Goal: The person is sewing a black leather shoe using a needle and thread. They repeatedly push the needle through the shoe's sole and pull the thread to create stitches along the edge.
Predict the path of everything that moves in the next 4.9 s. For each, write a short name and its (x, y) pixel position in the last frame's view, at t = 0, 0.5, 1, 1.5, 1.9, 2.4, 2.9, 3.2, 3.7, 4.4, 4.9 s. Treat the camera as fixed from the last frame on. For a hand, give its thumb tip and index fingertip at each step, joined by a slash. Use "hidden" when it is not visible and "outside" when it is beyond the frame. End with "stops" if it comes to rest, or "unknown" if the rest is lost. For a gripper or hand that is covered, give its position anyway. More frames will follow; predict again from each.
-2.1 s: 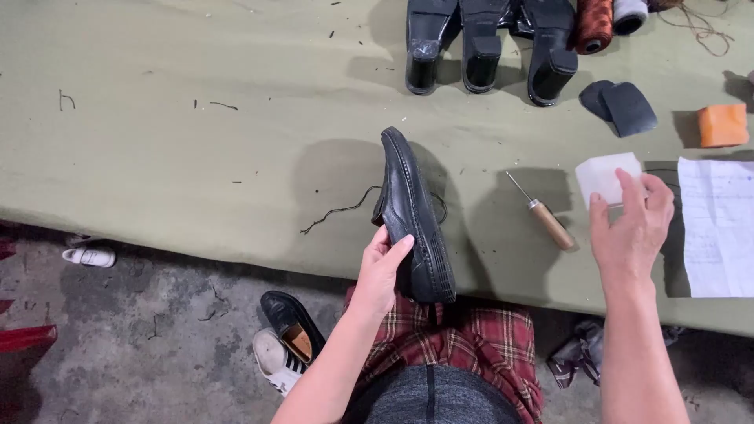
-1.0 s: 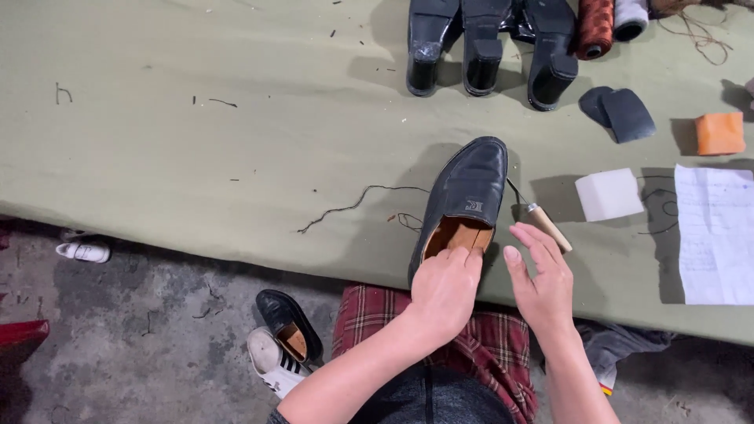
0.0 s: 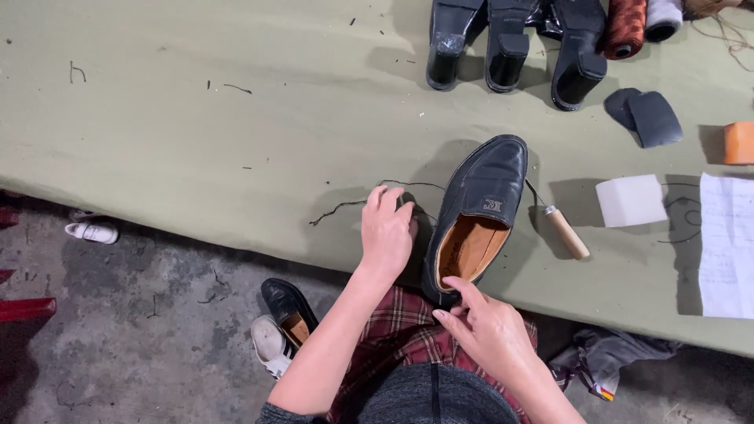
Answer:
black leather loafer: (476, 217) (476, 216) (513, 226) (533, 229) (490, 226) (433, 219) (441, 208) (446, 197) (447, 194) (445, 201) (467, 175)
black sewing thread: (379, 184) (382, 183) (397, 185) (388, 223) (350, 209) (318, 204) (321, 220) stops
left hand: (401, 217)/(406, 213) (417, 209)/(421, 207) (403, 221)/(416, 218) (354, 224)/(364, 241) (301, 200)/(317, 193) (284, 188)/(291, 178) (267, 210)/(277, 207) (262, 214)/(269, 210) (381, 218)/(380, 199) (443, 224)/(440, 211) (452, 249)/(436, 211)
right hand: (440, 315)/(446, 279) (438, 309)/(450, 289) (529, 297)/(541, 289) (569, 289)/(582, 302) (533, 305)/(551, 313) (503, 251)/(503, 247) (529, 215)/(519, 207) (535, 198)/(523, 194) (534, 195)/(522, 185) (519, 225)/(522, 210) (461, 259)/(470, 251)

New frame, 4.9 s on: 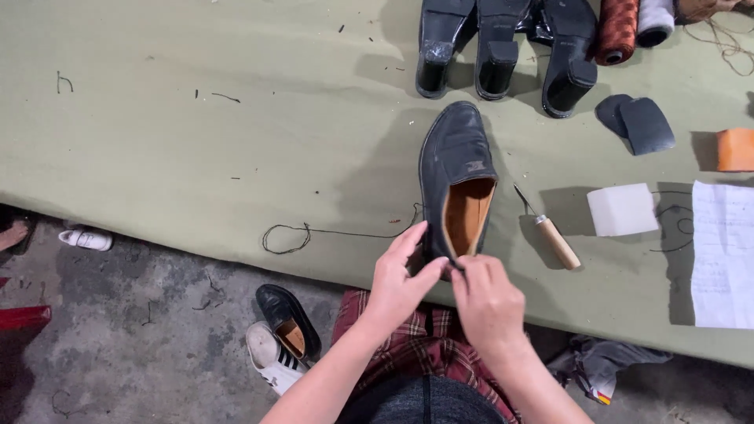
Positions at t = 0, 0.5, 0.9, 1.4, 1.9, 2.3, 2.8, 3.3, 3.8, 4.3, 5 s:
black leather loafer: (457, 186) (455, 190) (454, 191) (451, 189) (454, 203) stops
wooden-handled sewing awl: (548, 228) (548, 228) (553, 223) (569, 230) (501, 261) (447, 226) (445, 229) (443, 226) stops
left hand: (442, 262)/(426, 223) (432, 254)/(414, 220) (438, 244)/(413, 232) (421, 237)/(411, 245) (380, 224)/(385, 235) (394, 213)/(396, 209) (392, 205)/(395, 204) stops
right hand: (453, 271)/(461, 263) (534, 238)/(543, 227) (555, 247)/(569, 231) (562, 248)/(572, 235) (501, 277)/(502, 243) (455, 243)/(459, 222) (450, 241)/(449, 225) (444, 238)/(448, 228) (442, 237)/(446, 226) stops

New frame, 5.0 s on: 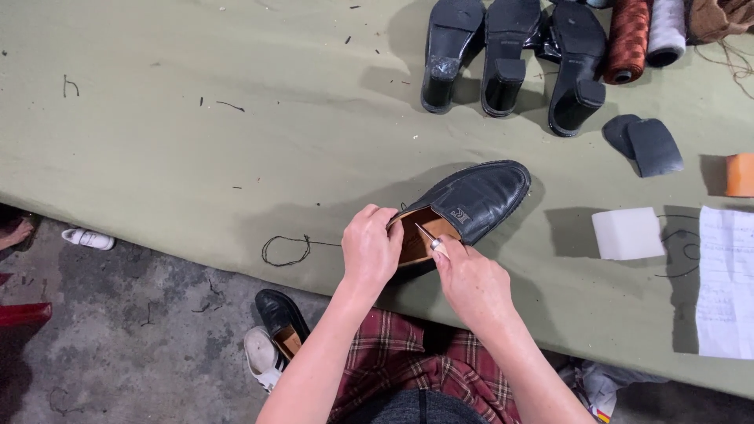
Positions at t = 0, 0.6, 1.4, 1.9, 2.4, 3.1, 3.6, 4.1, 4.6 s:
black leather loafer: (455, 218) (452, 214) (453, 211) (450, 214) (476, 250) stops
wooden-handled sewing awl: (438, 246) (427, 242) (419, 240) (412, 243) (445, 286) (451, 296) stops
left hand: (395, 224)/(396, 221) (396, 226)/(398, 223) (397, 220)/(396, 233) (391, 223)/(392, 235) (430, 260)/(438, 258) (420, 269)/(435, 263) (414, 240)/(430, 228) (433, 235)/(440, 237) (423, 234)/(425, 243)
right hand: (439, 257)/(443, 242) (428, 251)/(438, 240) (430, 245)/(432, 235) (422, 247)/(428, 235) (442, 294)/(452, 278) (443, 304)/(458, 284) (441, 310)/(453, 296) stops

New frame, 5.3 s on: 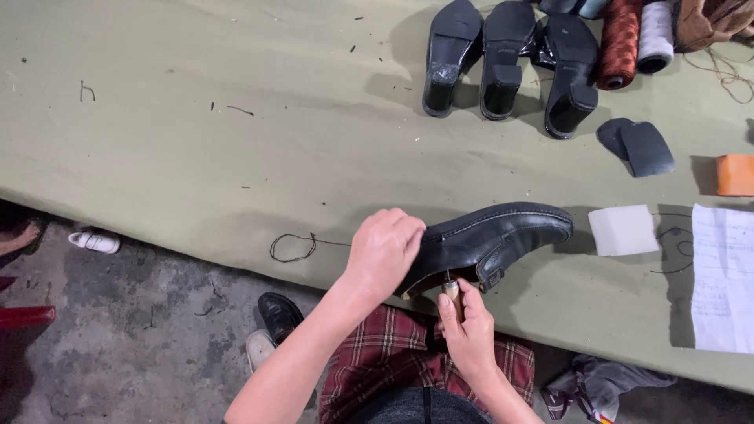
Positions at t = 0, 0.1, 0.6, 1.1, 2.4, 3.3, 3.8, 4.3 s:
black leather loafer: (477, 244) (476, 243) (470, 236) (471, 236) (464, 225) (465, 230) (471, 237) (470, 237)
wooden-handled sewing awl: (451, 290) (451, 290) (456, 275) (456, 274) (444, 255) (450, 264) (449, 275) (449, 275)
left hand: (417, 227)/(420, 234) (403, 216)/(410, 213) (421, 241)/(429, 236) (426, 236)/(431, 238) (418, 230)/(423, 226) (428, 235)/(428, 239) (406, 216)/(419, 205) (424, 226)/(436, 218)
right hand: (444, 299)/(449, 285) (444, 299)/(450, 280) (453, 286)/(461, 264) (452, 283)/(445, 288) (445, 259)/(433, 256) (448, 268)/(445, 276) (445, 278)/(444, 291) (444, 280)/(442, 292)

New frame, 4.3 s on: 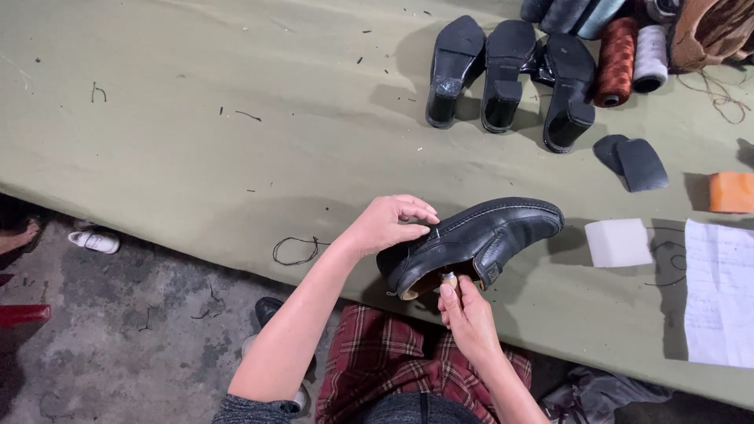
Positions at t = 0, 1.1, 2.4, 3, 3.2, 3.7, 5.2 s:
black sewing thread: (315, 244) (318, 242) (317, 244) (310, 247) (321, 246) (334, 247) (296, 251)
left hand: (426, 231)/(437, 224) (393, 251)/(412, 251) (437, 205)/(444, 217) (395, 218)/(399, 232) (397, 231)/(400, 244) (397, 265)/(400, 275) (413, 220)/(423, 212)
right hand: (443, 285)/(441, 298) (444, 283)/(444, 298) (443, 286)/(444, 299) (440, 280)/(435, 291) (439, 278)/(435, 291) (438, 274)/(435, 289) (437, 279)/(429, 285)

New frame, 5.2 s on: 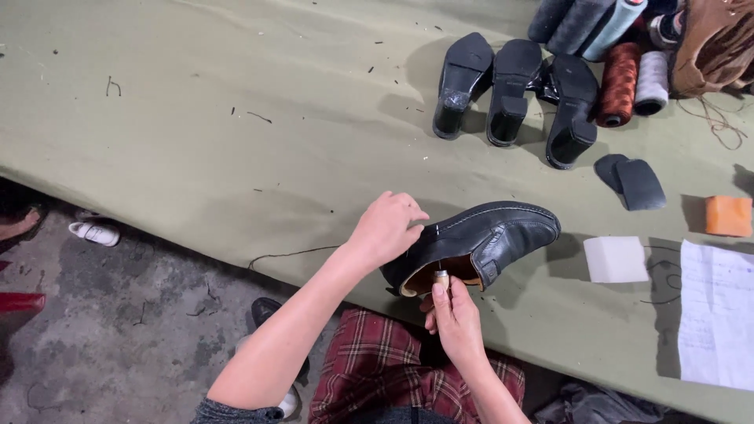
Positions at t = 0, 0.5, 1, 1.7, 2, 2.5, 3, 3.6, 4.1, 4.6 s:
black leather loafer: (470, 245) (474, 243) (473, 243) (471, 244) (471, 245) (470, 247) (469, 246) (472, 254) (477, 259) (475, 253)
wooden-handled sewing awl: (441, 279) (442, 279) (448, 277) (450, 279) (453, 276) (451, 283) (452, 277) (455, 286) stops
black sewing thread: (300, 251) (313, 250) (317, 258) (328, 271) stops
left hand: (416, 226)/(426, 219) (397, 235)/(412, 243) (414, 234)/(416, 244) (417, 256)/(423, 273) (438, 263)/(432, 258) (430, 260)/(434, 259) (425, 244)/(420, 274) (426, 242)/(425, 259) (430, 240)/(430, 251) (424, 234)/(428, 240)
right hand: (437, 285)/(429, 291) (439, 283)/(435, 296) (451, 276)/(431, 286) (441, 288)/(450, 285) (451, 286)/(456, 274) (442, 292)/(452, 289) (447, 281)/(463, 282) (446, 296)/(460, 297) (453, 292)/(453, 302) (452, 293)/(457, 297)

